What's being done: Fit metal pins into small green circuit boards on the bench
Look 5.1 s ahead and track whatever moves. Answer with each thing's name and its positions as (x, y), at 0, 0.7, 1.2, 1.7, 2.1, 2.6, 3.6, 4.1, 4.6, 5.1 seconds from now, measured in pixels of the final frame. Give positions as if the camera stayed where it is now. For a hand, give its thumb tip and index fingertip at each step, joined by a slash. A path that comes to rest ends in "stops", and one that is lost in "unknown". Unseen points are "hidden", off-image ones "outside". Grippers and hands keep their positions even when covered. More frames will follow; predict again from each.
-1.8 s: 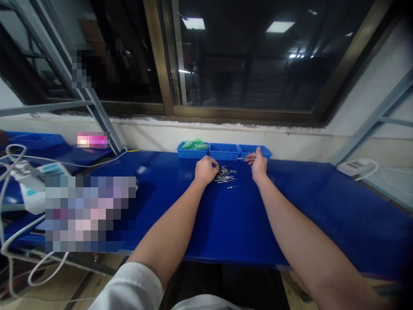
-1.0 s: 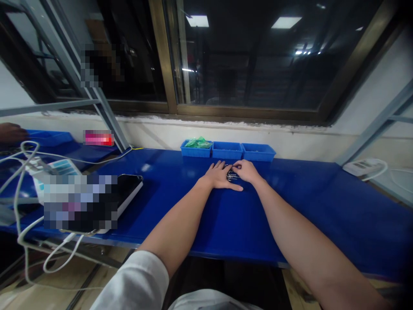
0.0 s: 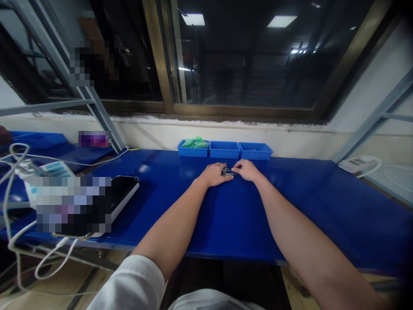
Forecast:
small metal pin: hidden hidden hidden hidden hidden hidden (227, 164) (237, 172) hidden hidden
left hand: (233, 178)/(228, 166) (230, 167)/(229, 165) (227, 163)/(227, 167) (217, 158)/(217, 161) (215, 162)/(218, 162) (229, 172)/(223, 162) (228, 165)/(229, 166) (222, 159)/(222, 160) (215, 159)/(217, 159) (207, 159)/(208, 157)
right hand: (232, 169)/(233, 170) (227, 162)/(230, 165) (230, 164)/(229, 162) unknown

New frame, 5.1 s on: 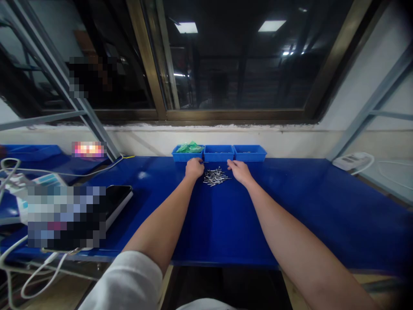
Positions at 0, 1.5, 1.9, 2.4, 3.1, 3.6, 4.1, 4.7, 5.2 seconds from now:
small metal pin: hidden hidden hidden hidden hidden (226, 183) (226, 183) (225, 182) (222, 164)
left hand: (203, 164)/(203, 161) (218, 130)/(219, 129) (211, 150)/(209, 150) (225, 185)/(217, 167) (223, 171)/(221, 165) (218, 166)/(220, 167) (214, 166)/(215, 162) (222, 175)/(216, 166) (221, 169)/(222, 164)
right hand: (229, 160)/(228, 169) (227, 159)/(226, 169) (226, 166)/(225, 168) (226, 172)/(224, 171) (225, 167)/(223, 169) (224, 163)/(223, 166) (249, 149)/(243, 148) (229, 182)/(225, 179) (224, 165)/(223, 168)

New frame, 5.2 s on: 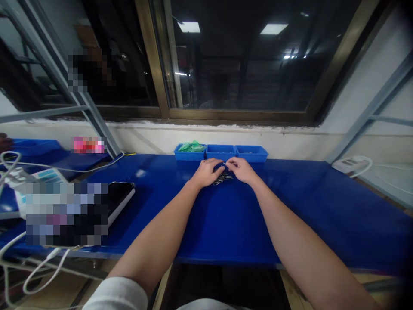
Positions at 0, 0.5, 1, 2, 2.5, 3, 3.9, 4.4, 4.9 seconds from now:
left hand: (224, 168)/(224, 163) (223, 166)/(221, 169) (222, 165)/(220, 171) (228, 184)/(220, 166) (227, 184)/(220, 167) (226, 177)/(221, 166) (223, 166)/(222, 165) (224, 170)/(218, 161) (229, 181)/(224, 168)
right hand: (226, 164)/(225, 167) (223, 163)/(225, 168) (227, 163)/(226, 163) (228, 172)/(226, 171) (227, 178)/(226, 176) (227, 169)/(226, 173) (233, 157)/(233, 167) (245, 152)/(242, 148) (227, 172)/(220, 164)

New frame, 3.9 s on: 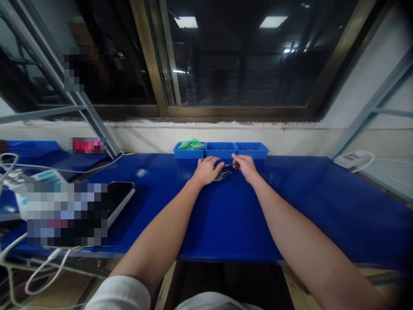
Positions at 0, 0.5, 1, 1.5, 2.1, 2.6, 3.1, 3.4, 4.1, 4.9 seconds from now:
left hand: (223, 164)/(222, 162) (223, 168)/(218, 159) (229, 179)/(224, 165) (229, 179)/(226, 169) (227, 172)/(223, 163) (221, 164)/(222, 167) (221, 161)/(220, 167) (218, 159)/(215, 162) (228, 176)/(217, 163) (228, 173)/(220, 161)
right hand: (233, 154)/(233, 164) (245, 149)/(242, 145) (227, 170)/(220, 161) (231, 167)/(225, 165) (229, 163)/(226, 162) (223, 162)/(224, 163) (232, 153)/(231, 163) (241, 152)/(241, 148) (230, 171)/(228, 170) (230, 165)/(228, 167)

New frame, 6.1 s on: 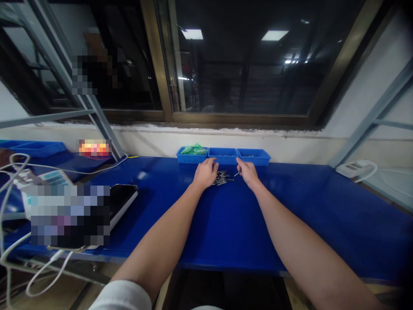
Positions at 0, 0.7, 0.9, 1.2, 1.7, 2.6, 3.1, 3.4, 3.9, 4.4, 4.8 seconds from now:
small metal pin: hidden hidden hidden hidden hidden hidden hidden (227, 175) (226, 170) (226, 169) (237, 154)
left hand: (218, 164)/(218, 160) (227, 180)/(219, 165) (228, 186)/(221, 169) (229, 186)/(221, 169) (224, 171)/(225, 172) (211, 161)/(211, 168) (227, 184)/(219, 167) (229, 184)/(220, 169) (226, 173)/(225, 167) (223, 168)/(224, 171) (220, 166)/(220, 163)
right hand: (237, 158)/(238, 171) (232, 166)/(230, 166) (229, 175)/(228, 175) (229, 176)/(228, 176) (227, 170)/(227, 170) (231, 163)/(228, 156) (231, 172)/(229, 169) (229, 175)/(227, 174) (229, 170)/(228, 175) (230, 167)/(229, 169) (242, 157)/(239, 157)

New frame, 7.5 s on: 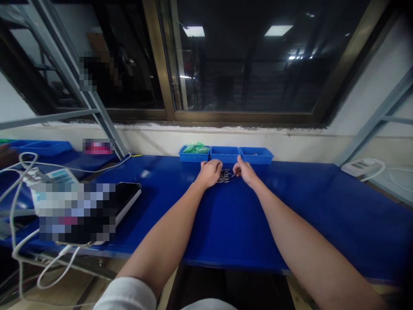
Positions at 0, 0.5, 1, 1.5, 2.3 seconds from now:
left hand: (222, 164)/(224, 166) (218, 165)/(220, 163) (231, 184)/(224, 168) (228, 173)/(227, 165) (227, 169)/(226, 167)

